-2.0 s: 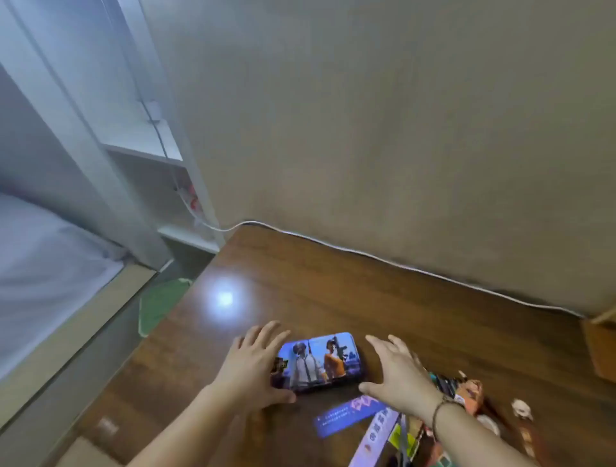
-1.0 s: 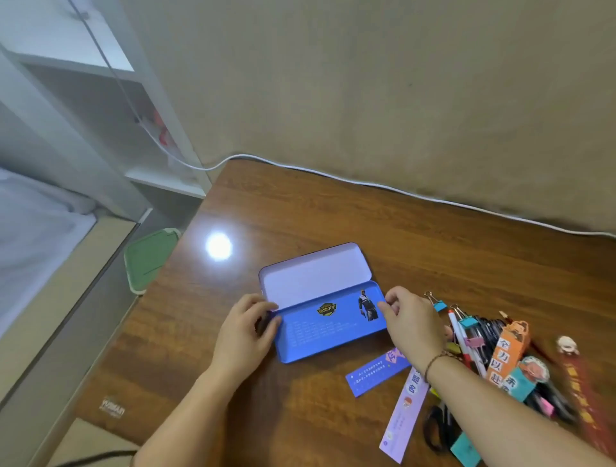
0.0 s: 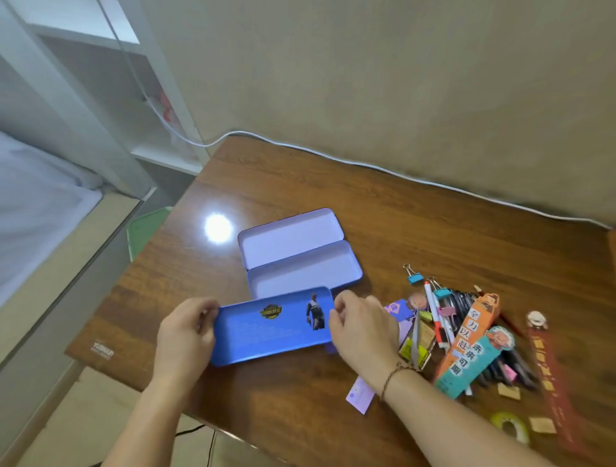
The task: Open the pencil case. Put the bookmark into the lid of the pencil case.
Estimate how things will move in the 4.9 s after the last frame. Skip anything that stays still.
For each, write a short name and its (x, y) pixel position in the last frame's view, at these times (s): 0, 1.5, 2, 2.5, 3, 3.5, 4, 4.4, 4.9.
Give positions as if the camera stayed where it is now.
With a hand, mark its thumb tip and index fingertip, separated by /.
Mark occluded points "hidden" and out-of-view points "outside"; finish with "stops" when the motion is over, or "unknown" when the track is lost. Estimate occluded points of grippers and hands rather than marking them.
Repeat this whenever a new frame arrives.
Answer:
blue inner tray: (272, 325) (277, 406) stops
dark purple bookmark: (395, 312) (391, 309) (394, 312) (377, 315) (416, 305) hidden hidden hidden hidden
teal bookmark: (472, 364) (472, 364) (453, 371) (499, 364) (414, 328) (356, 285) (351, 290) (371, 268) (392, 258)
lilac bookmark: (366, 390) (366, 390) (366, 390) (366, 390) (366, 390) (366, 390) (423, 363) (387, 316) (384, 312)
left hand: (209, 318)/(218, 312) (386, 309)/(369, 296) (385, 311)/(368, 315) (390, 295)/(388, 306) (431, 316)/(444, 320) (364, 274)/(382, 268) (367, 281)/(379, 271) (390, 284)/(402, 295) (398, 299)/(416, 304)
right hand: (335, 301)/(336, 305) (497, 368)/(506, 353) (450, 362)/(481, 382) (510, 368)/(506, 363) (429, 337)/(435, 342) (362, 415)/(358, 414) (448, 381)/(437, 368) (380, 378)/(378, 367) (453, 351)/(482, 365)

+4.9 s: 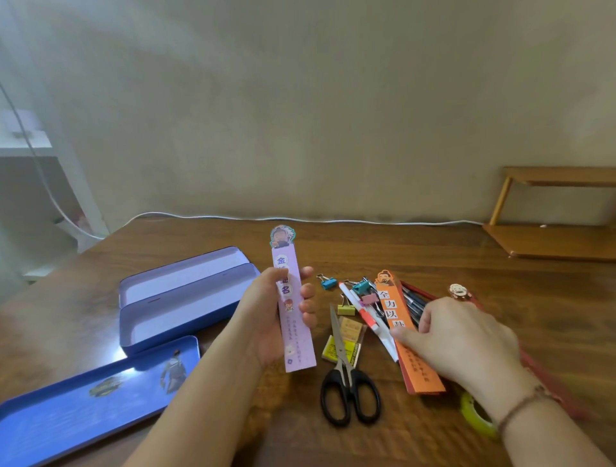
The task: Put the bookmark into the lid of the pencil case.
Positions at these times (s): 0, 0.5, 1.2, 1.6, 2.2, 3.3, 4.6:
teal bookmark: (283, 234) (293, 292) (329, 345) (317, 384) (320, 389) (316, 399) (336, 424)
lilac bookmark: (292, 302) (309, 302) (324, 268) (314, 268) hidden hidden hidden
orange bookmark: (406, 333) (409, 328) (348, 306) (323, 312) (325, 314) (341, 262) (373, 261)
red bookmark with yellow and white text: hidden hidden (380, 283) (407, 334) (381, 295) (335, 322) (373, 271)
dark red bookmark with gold text: (529, 364) (529, 364) (529, 364) (529, 364) (529, 364) (494, 336) (368, 334)
left hand: (298, 272)/(319, 273) (312, 275)/(334, 273) (343, 288)/(366, 291) (331, 283)/(356, 289) (333, 282)/(358, 293) (347, 291)/(372, 305) (378, 300)/(394, 319)
right hand: (381, 326)/(419, 336) (403, 313)/(413, 336) (359, 303)/(361, 317) (389, 315)/(417, 314) (381, 284)/(385, 310) (468, 324)/(484, 321) (372, 289)/(424, 223)

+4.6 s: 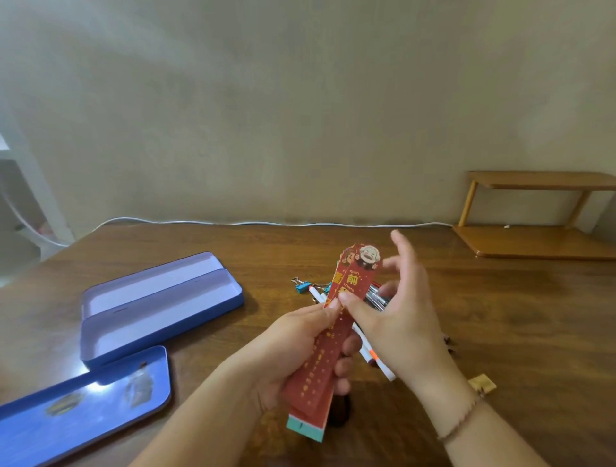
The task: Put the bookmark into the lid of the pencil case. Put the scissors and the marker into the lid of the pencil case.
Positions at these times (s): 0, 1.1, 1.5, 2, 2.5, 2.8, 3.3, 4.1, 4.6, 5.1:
blue tin pencil case: (158, 307) (158, 307) (158, 307) (158, 307) (137, 308) (137, 308) (163, 300) (178, 302) stops
dark red bookmark with gold text: (332, 337) (357, 300) (328, 297) (196, 278) (129, 315) (134, 315) (161, 303) (178, 307) stops
black-handled scissors: (339, 409) (339, 409) (339, 409) (339, 409) (339, 409) (339, 409) (339, 409) (314, 376) (307, 397) (301, 381)
left hand: (347, 303)/(363, 321) (316, 289)/(331, 316) (293, 280)/(301, 305) (143, 250)/(155, 278) (106, 319)/(106, 311) (121, 337)/(117, 309) (122, 330)/(122, 305) (298, 335)/(292, 337) (317, 401)/(293, 382) (301, 399)/(286, 392)
right hand: (341, 292)/(390, 226) (415, 251)/(398, 266) (359, 312)/(359, 281) (255, 294)/(241, 276) (170, 298)/(158, 299) (169, 298)/(165, 290) (229, 233)/(234, 225) (290, 390)/(344, 376) (316, 373)/(305, 362) (316, 364)/(309, 356)

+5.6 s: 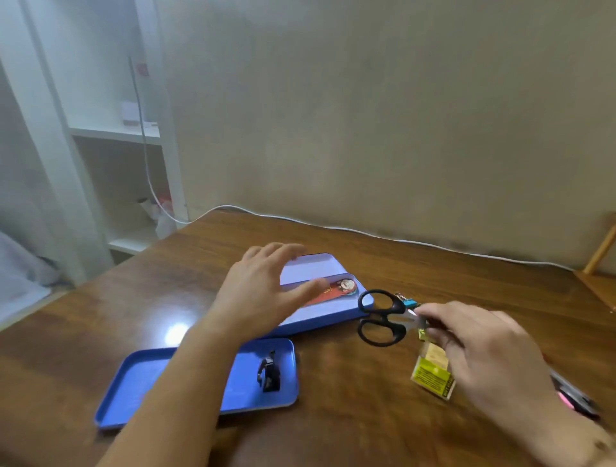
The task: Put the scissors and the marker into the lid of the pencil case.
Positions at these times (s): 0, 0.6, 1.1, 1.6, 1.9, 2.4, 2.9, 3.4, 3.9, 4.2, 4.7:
blue tin pencil case: (316, 291) (294, 298) (295, 296) (310, 292) (321, 301) (329, 314) (327, 315) (313, 315) (324, 315) stops
black-handled scissors: (397, 318) (286, 302) (276, 311) (301, 328) (301, 328) (301, 328) (301, 328) (301, 328) (301, 328) (318, 329) (308, 336)
white marker with red cap: (449, 336) (449, 336) (449, 336) (449, 336) (449, 336) (455, 339) (389, 310) (310, 313) (312, 310) (319, 309) (319, 309)
white marker with pink band: hidden hidden hidden hidden hidden (462, 354) (462, 354) (462, 354) (462, 354) (455, 348) (396, 306)
yellow eraser pack: (435, 369) (435, 369) (435, 369) (447, 385) (463, 398) (472, 411) stops
left hand: (331, 282)/(313, 251) (285, 343)/(280, 255) (290, 336)/(285, 261) (308, 333)/(299, 271) (313, 359)/(312, 303) (291, 366)/(314, 312) (284, 310)/(293, 290) (288, 308)/(295, 307) (289, 305)/(297, 308) (312, 331)/(312, 328) (310, 323)/(307, 322)
right hand: (432, 327)/(417, 316) (310, 296)/(299, 290) (309, 306)/(293, 309) (418, 409)/(402, 361) (454, 458)/(423, 387) (474, 353)/(475, 337) (420, 312)/(415, 305) (326, 301)/(331, 297) (462, 348)/(475, 353) (448, 362)/(473, 371) (415, 316)/(425, 322)

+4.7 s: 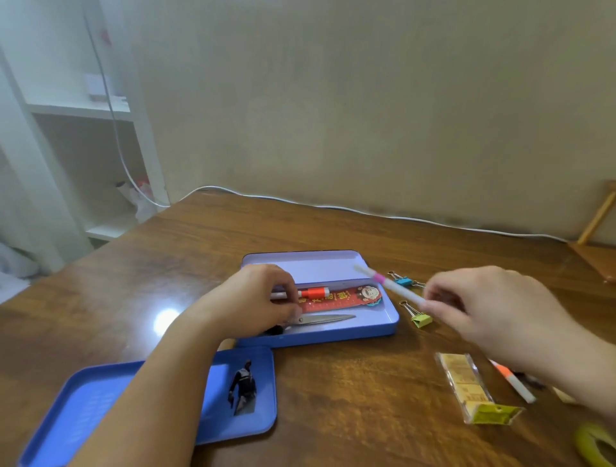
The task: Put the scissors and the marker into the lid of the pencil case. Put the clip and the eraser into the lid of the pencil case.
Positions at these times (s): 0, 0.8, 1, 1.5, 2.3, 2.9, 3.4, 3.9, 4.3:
white marker with pink band: (393, 286) (320, 297) (320, 298) (323, 298) (329, 300) stops
white marker with orange band: (510, 379) (510, 379) (510, 379) (479, 357) (306, 302) (332, 305) stops
yellow binder clip: (421, 319) (421, 319) (421, 319) (421, 319) (421, 319) (421, 319) (421, 319) (425, 265) (372, 287)
left hand: (300, 307)/(297, 306) (296, 294)/(290, 292) (292, 296)/(291, 299) (286, 293)/(297, 302) (274, 280)/(290, 288) (305, 312)/(306, 287) (324, 343)/(331, 290) (333, 341)/(341, 304) (329, 336)/(336, 296)
right hand: (413, 296)/(422, 301) (375, 253)/(383, 255) (462, 321)/(484, 328) (459, 347)/(485, 360) (325, 291)/(330, 286) (425, 223)/(426, 227) (432, 323)/(414, 299) (426, 252)/(411, 261) (367, 271)/(361, 277)

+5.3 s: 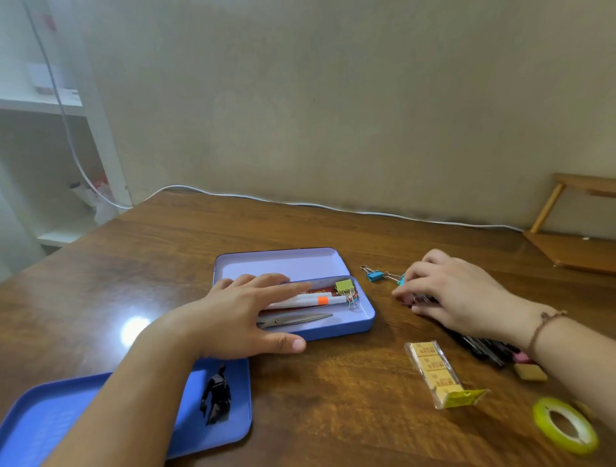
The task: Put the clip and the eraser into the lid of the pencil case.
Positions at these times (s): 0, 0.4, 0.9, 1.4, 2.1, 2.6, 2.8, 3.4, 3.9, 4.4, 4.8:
pink binder clip: (409, 299) (391, 270) (355, 301) (357, 308) (359, 317) stops
teal binder clip: (401, 282) (401, 282) hidden hidden (399, 287) (366, 262) (357, 278) (356, 302) stops
right hand: (404, 306)/(386, 289) (382, 283)/(386, 275) (351, 311)/(353, 305) (342, 308)/(338, 309) (394, 291)/(388, 278) (371, 251)/(353, 248) (353, 266)/(349, 270) (350, 289)/(346, 292) (346, 297)/(345, 291) (362, 262)/(355, 263) (372, 278)/(367, 270)

